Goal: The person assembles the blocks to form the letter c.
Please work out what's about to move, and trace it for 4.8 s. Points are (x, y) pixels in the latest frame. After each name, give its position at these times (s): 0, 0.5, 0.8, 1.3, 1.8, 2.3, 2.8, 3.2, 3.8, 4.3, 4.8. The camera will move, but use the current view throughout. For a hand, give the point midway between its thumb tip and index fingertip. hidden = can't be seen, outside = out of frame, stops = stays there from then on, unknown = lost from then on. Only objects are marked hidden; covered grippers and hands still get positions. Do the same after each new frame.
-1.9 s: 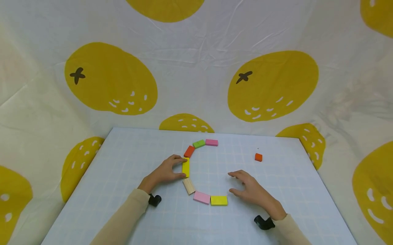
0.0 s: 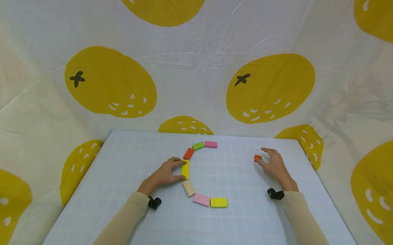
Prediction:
small orange square block: (258, 158) (258, 158) (258, 158) (258, 158) (258, 158) (257, 159) (255, 161) (255, 165) (250, 171) (248, 174) (246, 174)
right hand: (260, 155) (259, 156) (258, 157) (259, 159) (258, 159) (258, 160) (256, 163) (255, 166) (250, 172) (247, 174) (245, 175)

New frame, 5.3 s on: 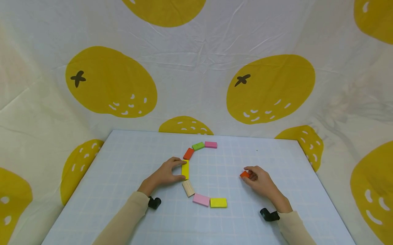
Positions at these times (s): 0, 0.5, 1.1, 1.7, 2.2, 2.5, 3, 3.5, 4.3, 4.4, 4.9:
small orange square block: (245, 175) (244, 176) (243, 176) (241, 183) (239, 189) (237, 193) (233, 198) stops
right hand: (244, 176) (243, 176) (242, 178) (239, 185) (237, 191) (235, 195) (230, 201) stops

